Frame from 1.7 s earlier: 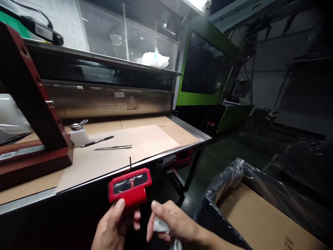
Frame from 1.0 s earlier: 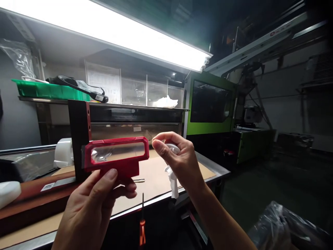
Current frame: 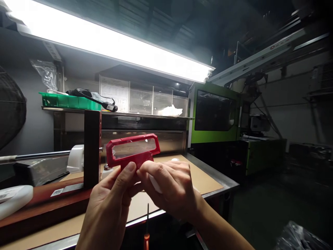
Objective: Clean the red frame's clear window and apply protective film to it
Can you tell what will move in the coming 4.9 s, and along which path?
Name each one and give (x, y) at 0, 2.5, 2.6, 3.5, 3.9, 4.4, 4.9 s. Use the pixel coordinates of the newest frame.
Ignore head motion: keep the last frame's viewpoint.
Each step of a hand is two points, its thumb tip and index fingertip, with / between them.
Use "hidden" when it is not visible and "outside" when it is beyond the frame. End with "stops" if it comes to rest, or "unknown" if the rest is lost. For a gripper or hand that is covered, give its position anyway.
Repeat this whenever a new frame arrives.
red frame with clear window: (133, 153) (120, 146) (123, 141) (121, 69) (121, 71) (126, 82) (124, 87)
white cleaning cloth: (158, 183) (165, 173) (162, 171) (146, 144) (144, 143) (146, 145) (146, 146)
right hand: (143, 172)/(142, 175) (139, 128)/(141, 137) (145, 126)/(143, 136) (140, 89)/(151, 110) (138, 91)/(145, 106) (138, 97)/(142, 105) (137, 101)/(141, 107)

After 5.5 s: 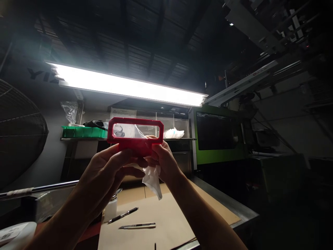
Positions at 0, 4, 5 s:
white cleaning cloth: (152, 178) (135, 192) (129, 208)
right hand: (146, 146)/(150, 149) (132, 195)/(130, 193) (115, 198)/(112, 199)

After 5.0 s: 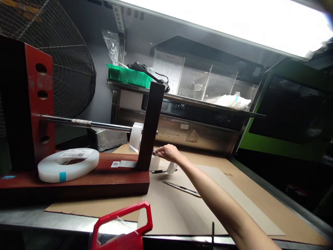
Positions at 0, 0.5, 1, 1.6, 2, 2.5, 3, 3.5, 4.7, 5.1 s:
white cleaning cloth: (171, 166) (171, 167) (185, 163) hidden hidden hidden hidden hidden hidden hidden
right hand: (158, 153)/(155, 152) (159, 153)/(155, 154) (182, 133)/(173, 130) unknown

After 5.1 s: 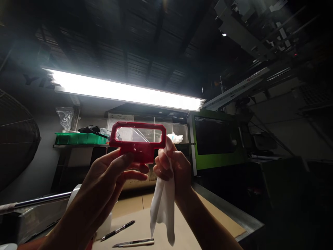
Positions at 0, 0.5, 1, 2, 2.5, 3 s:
red frame with clear window: (138, 140) (141, 141) (136, 142) (131, 158) (139, 157) (140, 159)
white cleaning cloth: (163, 200) (161, 204) (173, 207) (178, 212) (168, 215) (170, 219)
left hand: (138, 152)/(145, 152) (140, 151)/(146, 152) (137, 154)/(143, 158) (128, 168)/(135, 171) (134, 169)/(141, 168) (135, 170)/(145, 171)
right hand: (167, 154)/(161, 143) (156, 154)/(148, 140) (165, 182)/(172, 180) (170, 171)/(176, 181) (169, 161)/(169, 169) (171, 162)/(171, 168)

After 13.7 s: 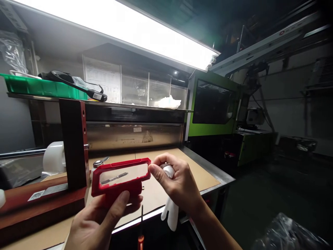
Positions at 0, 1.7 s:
red frame with clear window: (121, 180) (108, 48)
left hand: (130, 191)/(127, 183) (121, 72)/(127, 74)

